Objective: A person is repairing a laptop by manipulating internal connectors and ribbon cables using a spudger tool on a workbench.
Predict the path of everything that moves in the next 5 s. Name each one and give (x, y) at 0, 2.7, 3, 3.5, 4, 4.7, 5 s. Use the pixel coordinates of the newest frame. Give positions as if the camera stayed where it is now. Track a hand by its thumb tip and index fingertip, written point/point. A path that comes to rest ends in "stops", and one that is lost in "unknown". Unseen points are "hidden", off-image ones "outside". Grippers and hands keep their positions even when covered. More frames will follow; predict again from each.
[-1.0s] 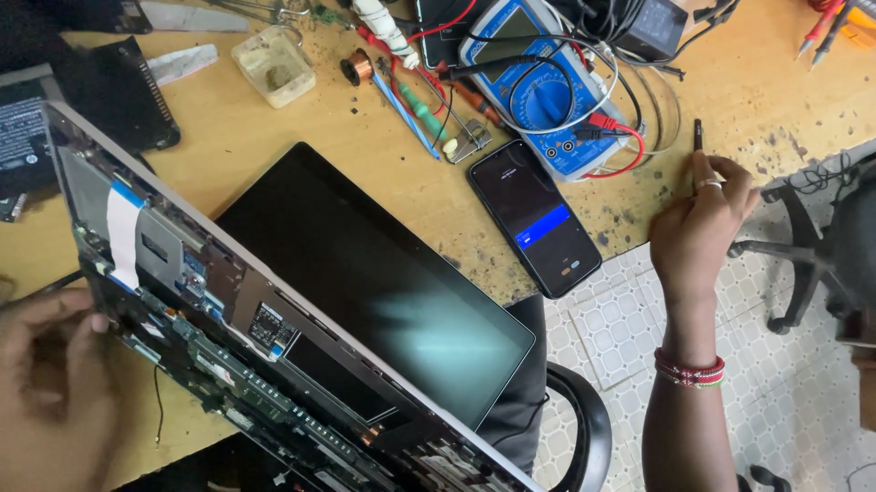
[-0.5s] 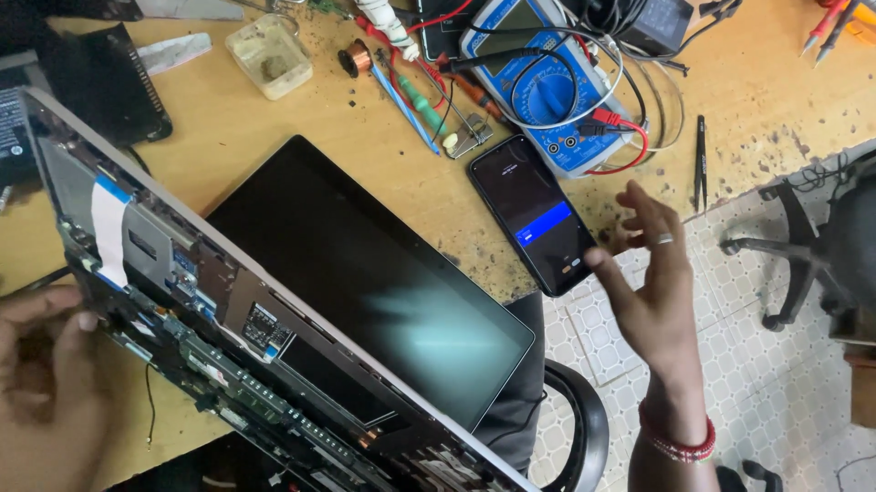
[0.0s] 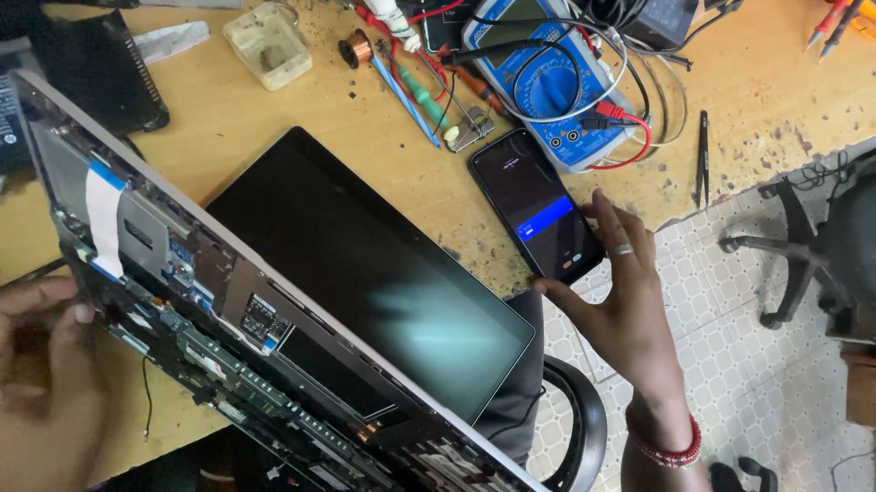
black smartphone: (535, 209) (567, 233) (566, 231) (562, 231) (550, 235) stops
right hand: (538, 285)/(596, 191) (534, 302)/(613, 211) (536, 302)/(610, 210) (535, 307)/(608, 207) (537, 313)/(595, 210) (539, 310)/(596, 211) (541, 307)/(593, 212)

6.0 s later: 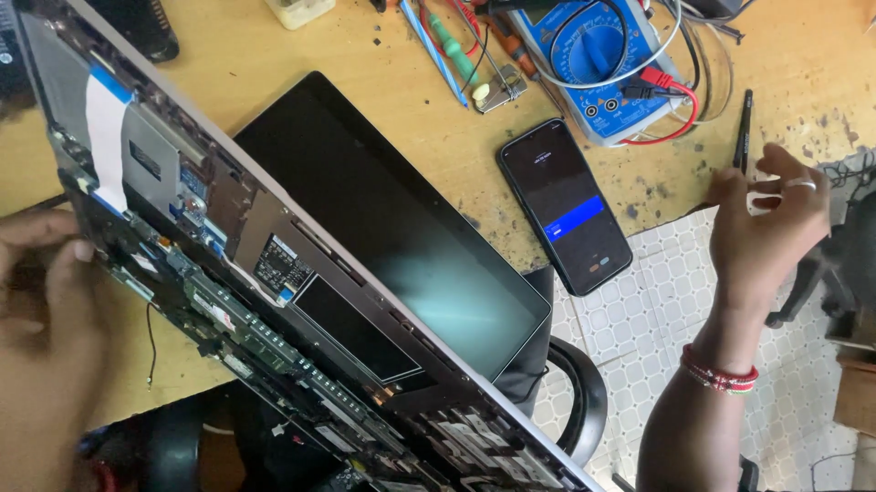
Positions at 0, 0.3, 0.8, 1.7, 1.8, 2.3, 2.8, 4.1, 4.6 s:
black smartphone: (564, 206) (564, 206) (564, 206) (564, 206) (564, 206) (564, 206) (564, 206) (564, 206) (571, 190)
left hand: (71, 244)/(81, 230) (71, 247)/(69, 228) (77, 242)/(79, 223) (79, 241)/(78, 223) (70, 241)/(74, 228) (77, 241)/(90, 221) (78, 242)/(92, 218) stops
right hand: (732, 174)/(765, 149) (740, 168)/(753, 140) (747, 165)/(754, 137) (747, 167)/(753, 134) (747, 167)/(751, 134) (749, 165)/(757, 133) (750, 166)/(754, 133) (618, 271)/(657, 198) (572, 261)/(646, 198)

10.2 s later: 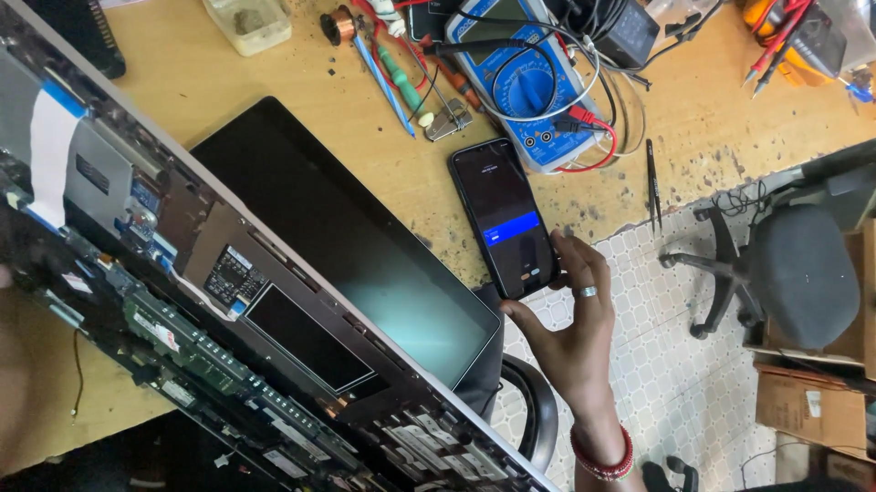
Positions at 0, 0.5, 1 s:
right hand: (501, 302)/(559, 234) (510, 301)/(552, 271) (507, 298)/(543, 272)

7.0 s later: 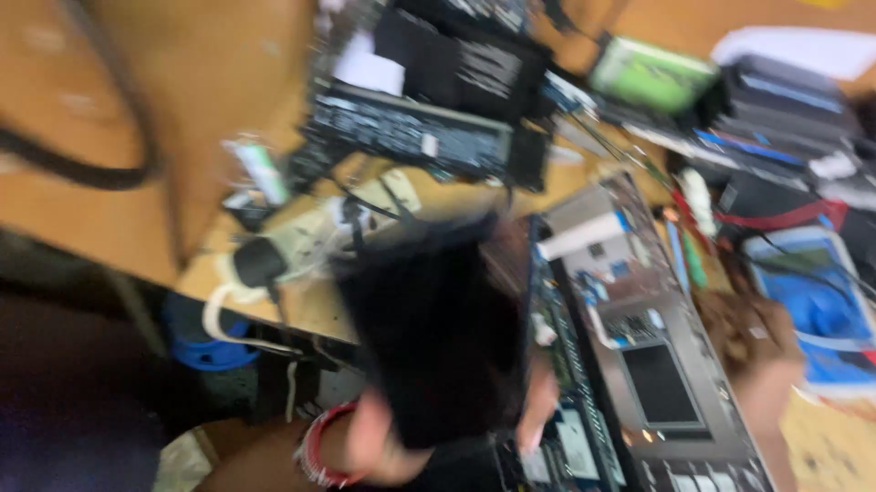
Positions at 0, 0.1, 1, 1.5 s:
black smartphone: (435, 332) (466, 238) (487, 237) (485, 272)
left hand: (494, 434)/(502, 419) (402, 306)/(530, 264) (428, 287)/(533, 245) (418, 330)/(536, 281)

